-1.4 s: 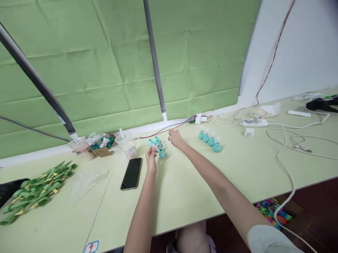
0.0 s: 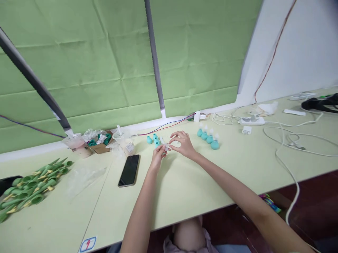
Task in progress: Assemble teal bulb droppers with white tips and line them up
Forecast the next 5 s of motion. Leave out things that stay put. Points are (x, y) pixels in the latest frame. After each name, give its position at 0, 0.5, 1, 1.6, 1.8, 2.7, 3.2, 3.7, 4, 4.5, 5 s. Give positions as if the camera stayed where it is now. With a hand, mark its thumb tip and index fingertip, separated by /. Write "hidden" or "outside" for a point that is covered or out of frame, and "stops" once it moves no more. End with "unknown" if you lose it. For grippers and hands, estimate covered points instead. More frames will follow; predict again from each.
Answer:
white dropper tip: (165, 146) (170, 150) (172, 150) (171, 150) (171, 150) (173, 149) (173, 149) (176, 151) (177, 153) (177, 151) (179, 149)
left hand: (166, 146)/(168, 145) (172, 148)/(173, 149) (173, 148)/(176, 149) (173, 148)/(175, 150) (173, 148)/(176, 149) (174, 151)/(172, 149) (172, 151)/(171, 150) (172, 155)/(174, 157) (170, 158)/(175, 159) (179, 155)/(176, 150) (163, 151)/(162, 148)
right hand: (170, 145)/(170, 145) (174, 148)/(173, 148) (173, 149)/(172, 148) (191, 149)/(188, 147) (192, 148)/(189, 147) (178, 146)/(177, 143) (177, 148)/(176, 146) (177, 152)/(177, 151) (178, 154)/(178, 154) (179, 151)/(176, 150) (179, 147)/(176, 147)

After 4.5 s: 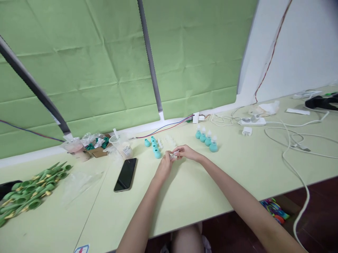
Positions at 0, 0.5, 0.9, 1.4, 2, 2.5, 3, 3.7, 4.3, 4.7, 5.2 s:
teal rubber bulb: (157, 154) (159, 153) (164, 155) (168, 157) (168, 158) (168, 160) (165, 157) (182, 143) (187, 140) (188, 135) (185, 139)
white dropper tip: (173, 155) (175, 153) (173, 151) (172, 152) (172, 158) (172, 159) (168, 146) (184, 135) (188, 134) stops
left hand: (175, 158)/(173, 154) (160, 155)/(158, 151) (166, 157)/(167, 152) (170, 157)/(169, 154) (171, 158)/(168, 158) (171, 159)/(170, 159) (159, 150)/(162, 145) (149, 149)/(153, 148) (150, 148)/(155, 149) (148, 148)/(154, 150) (146, 150)/(152, 151)
right hand: (174, 154)/(172, 153) (175, 151)/(171, 151) (174, 151)/(171, 149) (174, 151)/(171, 150) (174, 156)/(171, 157) (173, 158)/(169, 157) (170, 157)/(169, 144) (181, 142)/(183, 140) (187, 140)/(187, 137) (187, 138)/(187, 132) (179, 137)/(180, 132)

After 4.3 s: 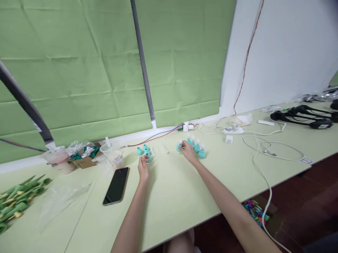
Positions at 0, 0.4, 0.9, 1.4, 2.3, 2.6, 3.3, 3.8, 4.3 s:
white dropper tip: hidden hidden hidden hidden (156, 160) (152, 160) (143, 160) (144, 159) (154, 164)
left hand: (143, 156)/(148, 157) (142, 157)/(147, 159) (140, 158)/(146, 159) (139, 159)/(145, 160) (155, 162)/(156, 160) (152, 161)/(152, 159) (145, 159)/(143, 160) (146, 159)/(145, 160) (156, 165)/(156, 164)
right hand: (179, 148)/(179, 145) (178, 146)/(179, 140) (172, 146)/(173, 140) (153, 153)/(153, 154) (156, 162)/(156, 160) (154, 163)/(153, 162) (160, 148)/(158, 149) (159, 147)/(158, 149) (157, 157)/(157, 156)

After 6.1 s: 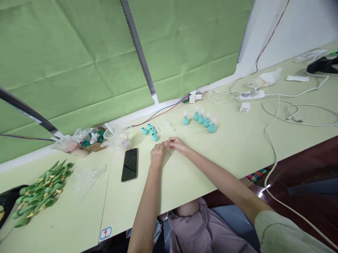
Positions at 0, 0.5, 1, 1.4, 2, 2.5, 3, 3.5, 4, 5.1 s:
white dropper tip: (165, 144) (164, 144) (163, 144) (164, 144) (166, 144) (166, 143) (167, 144) (166, 142) (166, 143) (183, 132)
left hand: (164, 146)/(165, 145) (162, 147)/(163, 144) (162, 146)/(163, 143) (162, 147)/(164, 142) (164, 147)/(166, 145) (164, 146)/(165, 142) (165, 147)/(167, 142) (165, 146)/(166, 141) (164, 146)/(167, 141) (150, 143)/(150, 139)
right hand: (165, 143)/(167, 144) (164, 143)/(165, 144) (165, 141)/(164, 142) (165, 142)/(166, 144) (167, 143)/(170, 144) (166, 141)/(168, 143) (167, 144)/(171, 144) (167, 142)/(169, 143) (168, 143)/(169, 143) (183, 135)/(182, 129)

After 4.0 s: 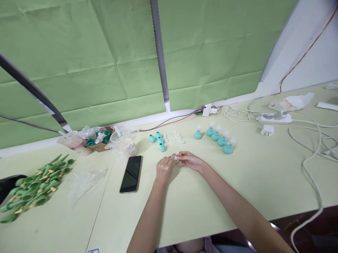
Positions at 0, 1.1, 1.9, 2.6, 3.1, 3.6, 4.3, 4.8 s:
white dropper tip: (176, 158) (194, 146) (194, 149) (194, 149) (194, 149) hidden hidden hidden
small clear plastic dropper part: hidden hidden hidden hidden hidden (180, 140) (172, 155) (174, 157)
left hand: (173, 160)/(176, 155) (157, 153)/(157, 149) (154, 153)/(156, 150) (154, 154)/(156, 150) (155, 154)/(157, 150) (155, 153)/(157, 150) (174, 157)/(173, 150) (177, 158)/(177, 153)
right hand: (177, 158)/(178, 157) (194, 150)/(193, 143) (172, 144)/(170, 143) (171, 144)/(170, 143) (187, 142)/(188, 141) (181, 144)/(180, 144) (173, 152)/(173, 151) (176, 155)/(174, 154)

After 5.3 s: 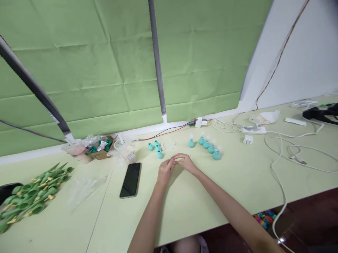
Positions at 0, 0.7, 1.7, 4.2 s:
small clear plastic dropper part: (173, 162) (165, 163) stops
left hand: (173, 164)/(175, 161) (167, 161)/(168, 160) (168, 162)/(169, 159) (169, 163)/(166, 158)
right hand: (173, 162)/(171, 160) (169, 147)/(167, 145) (176, 149)/(175, 144) unknown

